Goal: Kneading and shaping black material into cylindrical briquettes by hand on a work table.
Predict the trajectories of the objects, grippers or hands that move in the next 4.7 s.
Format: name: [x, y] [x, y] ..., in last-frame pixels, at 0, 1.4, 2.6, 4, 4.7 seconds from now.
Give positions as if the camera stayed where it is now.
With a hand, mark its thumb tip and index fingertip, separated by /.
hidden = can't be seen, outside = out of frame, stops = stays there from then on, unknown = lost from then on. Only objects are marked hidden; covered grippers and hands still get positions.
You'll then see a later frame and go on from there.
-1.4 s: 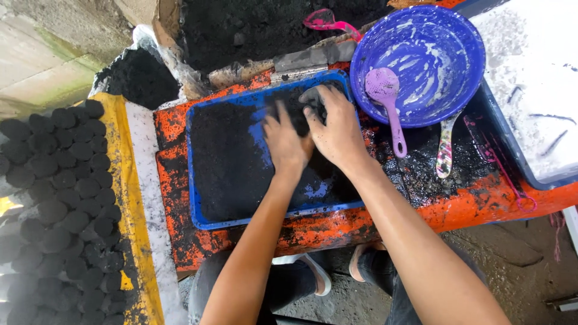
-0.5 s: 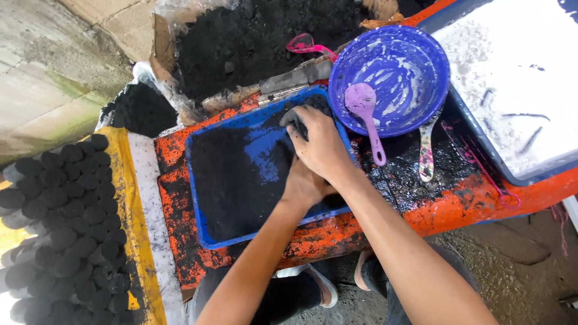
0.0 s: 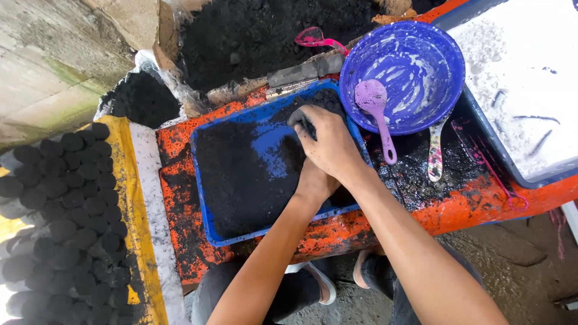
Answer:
black charcoal mixture: [298, 144] [302, 166] [291, 155] [304, 176] [305, 175]
left hand: [348, 170]/[333, 158] [290, 158]/[266, 144] [276, 124]/[267, 115] [291, 154]/[288, 142] [290, 173]/[279, 154]
right hand: [292, 125]/[291, 116] [301, 194]/[302, 129] [286, 125]/[286, 112] [318, 201]/[330, 173] [312, 197]/[333, 176]

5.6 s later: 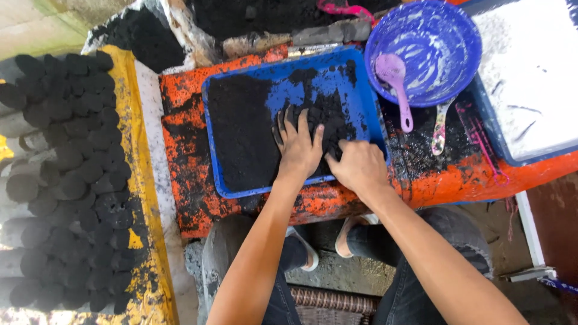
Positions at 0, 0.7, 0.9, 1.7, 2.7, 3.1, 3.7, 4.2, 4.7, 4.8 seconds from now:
black charcoal mixture: [332, 131] [312, 110] [310, 110] [306, 113] [326, 110] [332, 115] [327, 113] [327, 111] [305, 104] [304, 105]
left hand: [320, 123]/[304, 106] [303, 97]/[298, 95] [299, 87]/[286, 98] [305, 94]/[289, 94] [329, 99]/[321, 108] [332, 93]/[318, 113] [315, 95]/[321, 111] [330, 117]/[312, 99] [297, 85]/[294, 75] [298, 84]/[291, 78]
right hand: [326, 156]/[341, 156] [321, 82]/[323, 100] [301, 78]/[311, 84] [304, 113]/[305, 109] [327, 116]/[331, 100] [334, 110]/[335, 95] [332, 111]/[336, 92] [332, 169]/[340, 110] [296, 136]/[312, 72] [300, 130]/[306, 75]

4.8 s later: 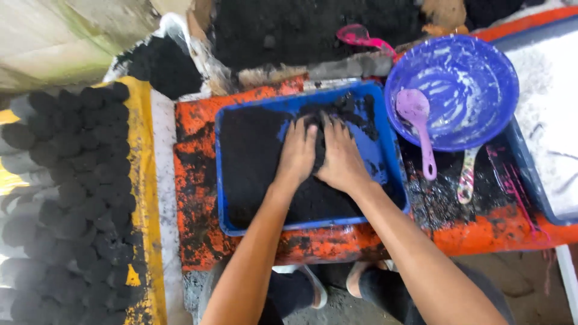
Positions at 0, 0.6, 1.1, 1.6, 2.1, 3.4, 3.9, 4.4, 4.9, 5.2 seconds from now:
black charcoal mixture: [319, 144] [315, 151] [326, 162] [348, 163] [336, 153] [339, 155] [343, 161] [339, 153] [331, 157] [337, 157]
left hand: [313, 124]/[307, 114] [312, 132]/[312, 144] [325, 137]/[303, 132] [348, 181]/[343, 159] [328, 157]/[325, 143] [324, 134]/[322, 161] [337, 150]/[341, 155] [329, 145]/[329, 138] [317, 130]/[307, 166] [324, 143]/[323, 140]
right hand: [312, 170]/[323, 115] [309, 155]/[322, 162] [340, 180]/[325, 145] [341, 124]/[349, 101] [333, 120]/[336, 115] [352, 131]/[348, 145] [351, 152]/[348, 164] [350, 159]/[343, 144] [350, 145]/[364, 168] [353, 157]/[347, 152]

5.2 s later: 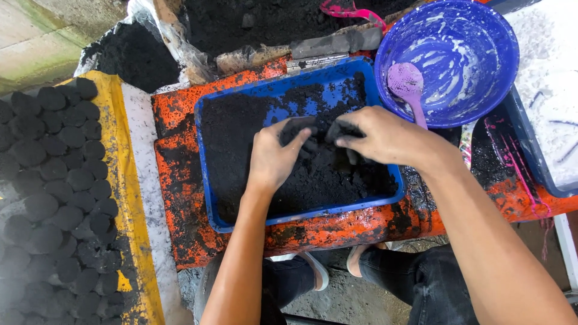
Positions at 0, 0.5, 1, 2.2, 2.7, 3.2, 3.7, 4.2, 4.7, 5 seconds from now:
black charcoal mixture: [323, 143] [320, 141] [313, 140] [313, 139] [328, 151] [330, 150] [327, 154] [328, 135] [324, 143] [329, 143]
left hand: [308, 128]/[308, 125] [298, 135]/[287, 123] [299, 136]/[288, 124] [300, 134]/[288, 122] [332, 152]/[307, 129] [329, 132]/[315, 130] [323, 134]/[319, 142] [322, 118]/[311, 113] [311, 119]/[319, 145] [315, 130]/[295, 117]
right hand: [341, 142]/[334, 136] [336, 134]/[333, 117] [315, 125]/[315, 112] [317, 121]/[318, 109] [341, 189]/[338, 136] [336, 164]/[333, 135] [331, 170]/[336, 170] [335, 146]/[334, 128] [329, 138]/[339, 149] [346, 140]/[352, 136]

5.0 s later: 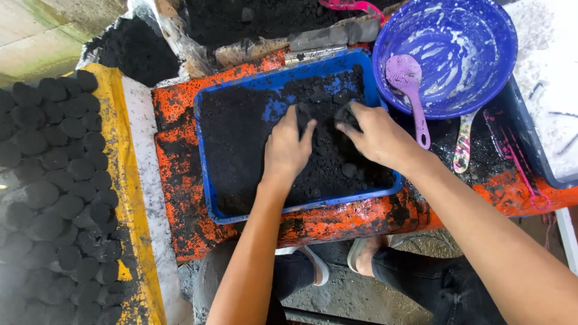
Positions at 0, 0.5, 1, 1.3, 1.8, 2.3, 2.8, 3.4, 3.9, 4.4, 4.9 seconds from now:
black charcoal mixture: [326, 134] [321, 143] [309, 142] [309, 137] [309, 132] [312, 133] [307, 139] [317, 129] [323, 127] [317, 127] [315, 137]
left hand: [313, 121]/[293, 108] [309, 115]/[291, 112] [303, 102]/[293, 94] [297, 100]/[287, 92] [284, 99]/[280, 97] [291, 105]/[288, 98] [296, 104]/[294, 91] [307, 103]/[310, 93] [305, 101]/[309, 95] [293, 95]/[294, 92] [291, 98]/[287, 90]
right hand: [343, 130]/[349, 126] [319, 194]/[323, 126] [316, 170]/[301, 139] [303, 146]/[308, 143] [312, 153]/[301, 123] [313, 147]/[322, 143] [296, 194]/[296, 117] [312, 132]/[323, 133] [332, 130]/[326, 118] [330, 136]/[327, 123] [324, 201]/[329, 122]

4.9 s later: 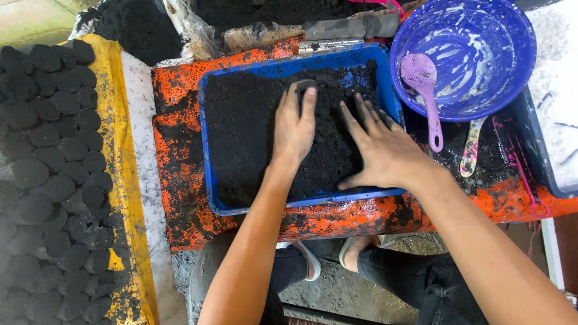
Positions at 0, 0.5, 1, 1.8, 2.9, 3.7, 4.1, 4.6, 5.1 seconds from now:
black charcoal mixture: [330, 131] [317, 121] [324, 115] [330, 112] [329, 121] [332, 131] [327, 124] [332, 116] [328, 125]
left hand: [309, 88]/[302, 80] [315, 90]/[298, 75] [310, 94]/[308, 124] [320, 111]/[310, 91] [318, 99]/[307, 115] [318, 111]/[302, 95] [332, 102]/[308, 93] [286, 77]/[287, 97] [316, 103]/[311, 115]
right hand: [335, 198]/[345, 116] [308, 137]/[307, 94] [333, 123]/[339, 120] [340, 127]/[340, 103] [350, 118]/[351, 112] [352, 179]/[361, 122] [304, 157]/[316, 93] [347, 110]/[362, 121] [354, 126]/[350, 109]

